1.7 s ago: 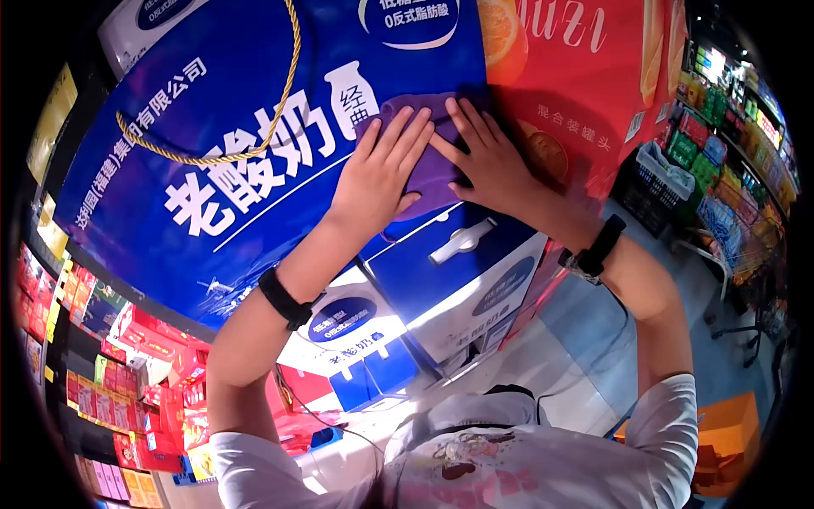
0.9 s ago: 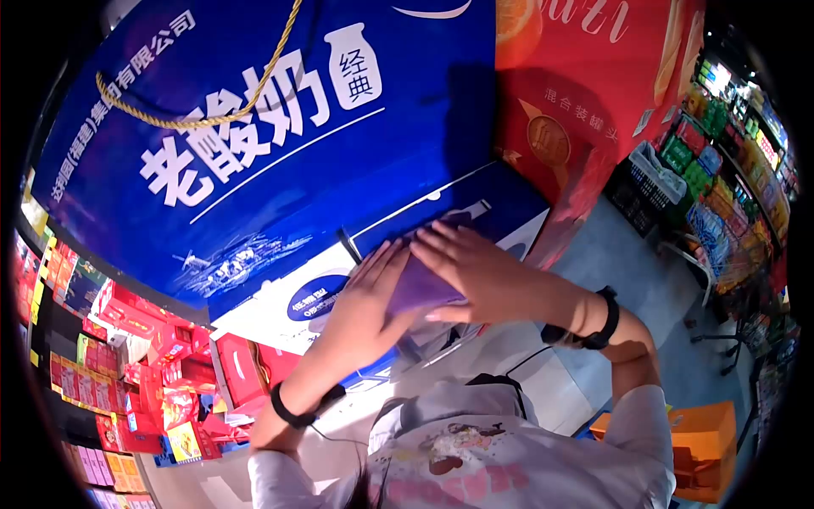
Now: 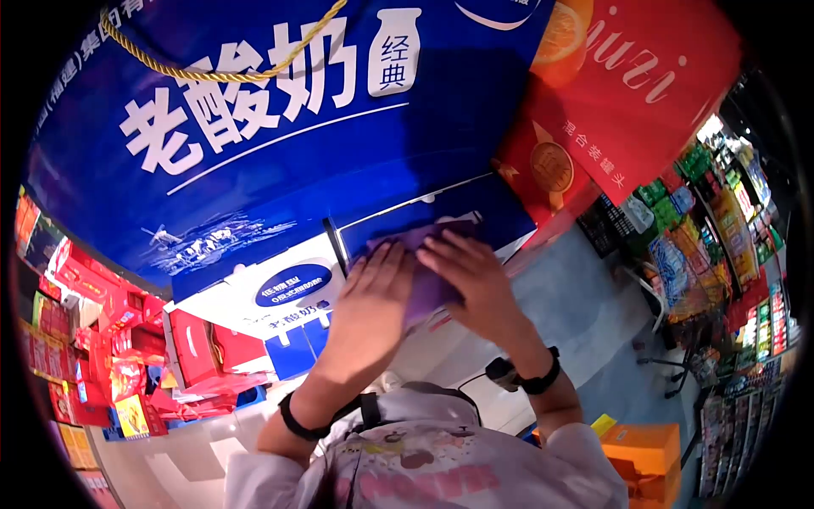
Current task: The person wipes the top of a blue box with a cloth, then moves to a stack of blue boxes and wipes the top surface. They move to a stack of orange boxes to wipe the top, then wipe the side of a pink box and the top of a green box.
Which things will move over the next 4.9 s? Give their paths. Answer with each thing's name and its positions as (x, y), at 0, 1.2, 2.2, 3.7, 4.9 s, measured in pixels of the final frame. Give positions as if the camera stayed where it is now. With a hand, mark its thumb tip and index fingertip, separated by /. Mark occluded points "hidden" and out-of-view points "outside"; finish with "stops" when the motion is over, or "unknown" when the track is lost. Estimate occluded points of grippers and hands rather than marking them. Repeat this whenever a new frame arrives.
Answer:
purple cloth: (422, 267) (415, 309) (427, 242) (442, 243) (475, 225)
left hand: (396, 299)/(408, 254) (344, 307)/(344, 301) (441, 273)/(423, 232) (468, 251)/(445, 211) (518, 233)/(475, 200)
right hand: (448, 295)/(425, 249) (500, 271)/(497, 251) (433, 263)/(427, 234) (461, 233)/(451, 206) (496, 220)/(490, 195)

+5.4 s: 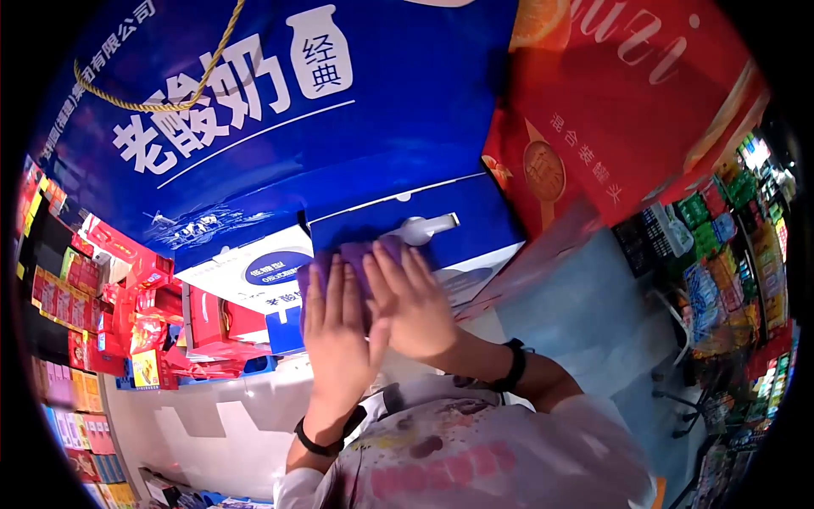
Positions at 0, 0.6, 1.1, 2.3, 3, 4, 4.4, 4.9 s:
purple cloth: (359, 280) (471, 258) (376, 306) (427, 301) (482, 275) (409, 317) (377, 328) (458, 303)
left hand: (390, 311)/(346, 267) (504, 304)/(487, 248) (397, 340)/(368, 307) (448, 318)/(426, 296) (495, 301)/(493, 263) (426, 328)/(402, 312) (401, 331)/(370, 319) (476, 322)/(460, 296)
right hand: (371, 299)/(373, 253) (494, 277)/(506, 238) (393, 330)/(384, 304) (446, 315)/(434, 293) (489, 286)/(502, 249) (424, 331)/(410, 312) (400, 344)/(375, 329) (467, 324)/(465, 297)

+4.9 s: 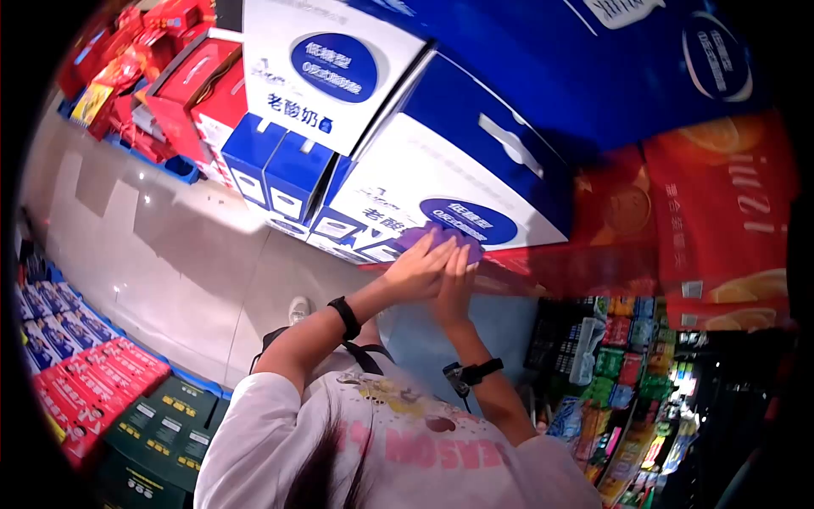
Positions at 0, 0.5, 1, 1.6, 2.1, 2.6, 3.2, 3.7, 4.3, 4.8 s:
purple cloth: (440, 247) (408, 237) (290, 145) (280, 39) (316, 62) (295, 44) (344, 94) (337, 64) (283, 42) (264, 77)
left hand: (442, 276)/(449, 243) (412, 263)/(429, 235) (306, 191)/(294, 139) (276, 58)/(283, 29) (305, 85)/(325, 50) (282, 81)/(305, 48) (325, 110)/(355, 93) (308, 89)/(341, 60) (265, 66)/(286, 33) (251, 103)/(267, 69)
right hand: (428, 273)/(452, 246) (403, 267)/(424, 239) (303, 196)/(307, 149) (273, 59)/(292, 32) (311, 80)/(337, 55) (275, 76)/(310, 36) (326, 118)/(374, 99) (316, 92)/(359, 55) (280, 65)/(297, 27) (263, 97)/(272, 61)

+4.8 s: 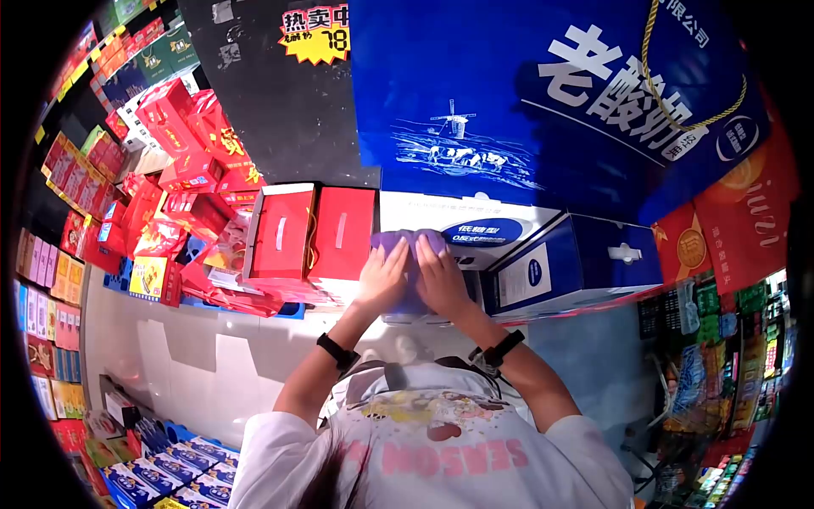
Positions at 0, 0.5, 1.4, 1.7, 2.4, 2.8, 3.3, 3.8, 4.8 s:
purple cloth: (410, 252) (409, 270) (432, 294) (452, 297) (439, 295) (413, 289) (426, 293) (444, 309) (417, 293)
left hand: (402, 273)/(404, 241) (408, 299)/(404, 265) (426, 314)/(430, 290) (446, 313)/(453, 291) (434, 307)/(441, 282) (407, 304)/(410, 277) (424, 303)/(427, 277) unknown
right hand: (423, 272)/(419, 242) (416, 302)/(414, 267) (443, 314)/(438, 292) (462, 314)/(459, 293) (451, 311)/(446, 285) (424, 301)/(416, 278) (438, 303)/(431, 279) (452, 330)/(450, 303) (427, 303)/(421, 279)

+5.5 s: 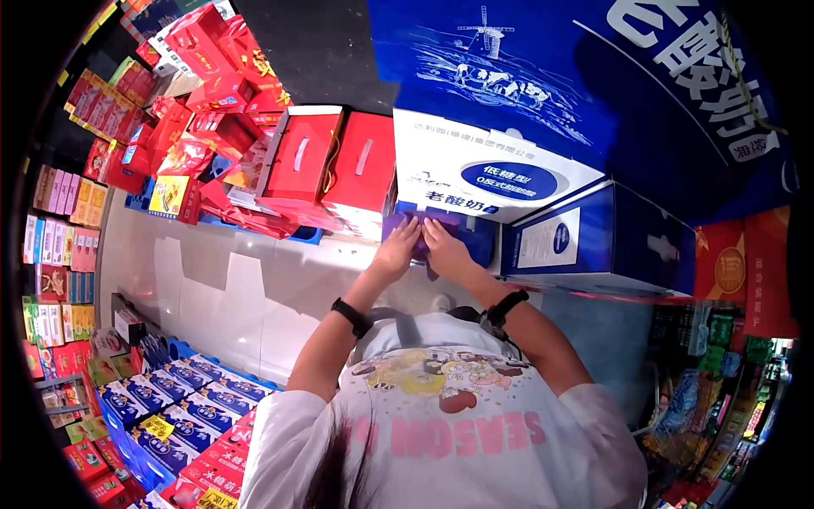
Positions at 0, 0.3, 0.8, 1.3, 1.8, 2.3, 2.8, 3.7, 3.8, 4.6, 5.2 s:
purple cloth: (421, 234) (419, 246) (424, 248) (429, 251) (374, 305) (252, 350) (175, 405) (138, 456) (138, 454) (114, 427) (116, 422)
left hand: (413, 247)/(419, 221) (413, 259)/(419, 236) (420, 264)/(427, 241) (418, 268)/(428, 244) (360, 303)/(361, 301) (250, 358)/(249, 354) (179, 416)/(177, 413) (140, 451)/(137, 457) (140, 450)/(137, 456) (116, 420)/(114, 428) (117, 411)/(115, 427)
right hand: (431, 248)/(425, 223) (433, 261)/(425, 238) (436, 263)/(433, 241) (436, 266)/(434, 244) (372, 300)/(373, 292) (253, 346)/(250, 350) (175, 399)/(172, 405) (133, 447)/(133, 453) (133, 445)/(133, 451) (111, 414)/(111, 426) (113, 410)/(114, 422)

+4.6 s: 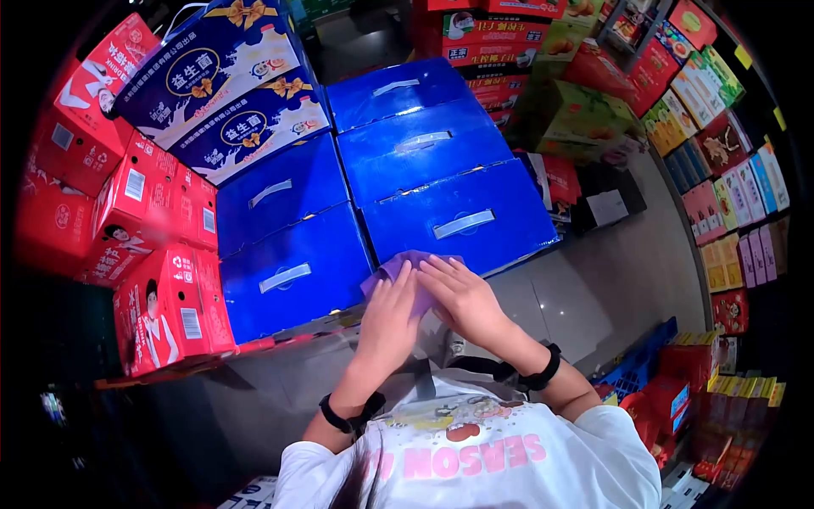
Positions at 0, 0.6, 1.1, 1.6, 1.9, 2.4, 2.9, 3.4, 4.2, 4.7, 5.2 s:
purple cloth: (412, 277) (427, 275) (422, 277) (419, 274) (415, 281) (417, 284) (421, 287) (429, 295) (426, 141) (427, 259) (422, 261)
left hand: (411, 310)/(413, 270) (431, 312)/(418, 265) (421, 306)/(412, 269) (397, 307)/(396, 290) (373, 313)/(368, 324) (378, 315)/(372, 317) (398, 313)/(394, 288) (389, 306)/(387, 299) (315, 137)/(309, 133) (412, 343)/(415, 337) (391, 284)/(385, 286)
right hand: (438, 303)/(422, 268) (450, 292)/(437, 259) (457, 305)/(439, 268) (426, 306)/(416, 278) (426, 269)/(426, 266) (417, 297)/(410, 285) (413, 307)/(404, 293) (480, 291)/(471, 268) (546, 116)/(519, 94) (507, 305)/(500, 286) (484, 275)/(478, 256)

